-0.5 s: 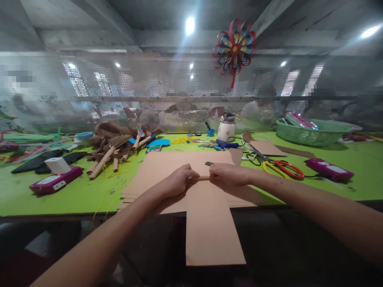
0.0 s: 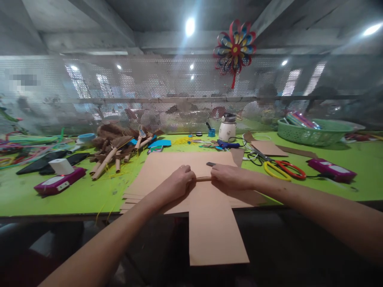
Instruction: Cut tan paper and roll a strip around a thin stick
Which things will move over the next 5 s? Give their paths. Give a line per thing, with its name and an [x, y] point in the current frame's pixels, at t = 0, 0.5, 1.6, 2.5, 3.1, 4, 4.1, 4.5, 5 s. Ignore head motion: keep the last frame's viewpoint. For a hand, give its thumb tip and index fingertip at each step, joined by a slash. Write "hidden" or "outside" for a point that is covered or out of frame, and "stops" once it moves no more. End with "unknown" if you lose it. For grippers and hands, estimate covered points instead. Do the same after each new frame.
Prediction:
tan paper strip: [214, 220] [215, 220] [205, 217] [206, 218] [206, 211] [209, 208] stops
left hand: [194, 180]/[195, 185] [194, 182]/[194, 187] [196, 175]/[186, 179] [199, 177]/[194, 182] [195, 174]/[192, 181] [192, 174]/[194, 177] [192, 174]/[192, 179] [193, 171]/[189, 180] [197, 170]/[192, 178]
right hand: [216, 181]/[217, 182] [215, 183]/[216, 184] [209, 175]/[206, 176] [205, 173]/[214, 179] [209, 169]/[214, 175] [213, 168]/[215, 172] [213, 168]/[216, 173] stops

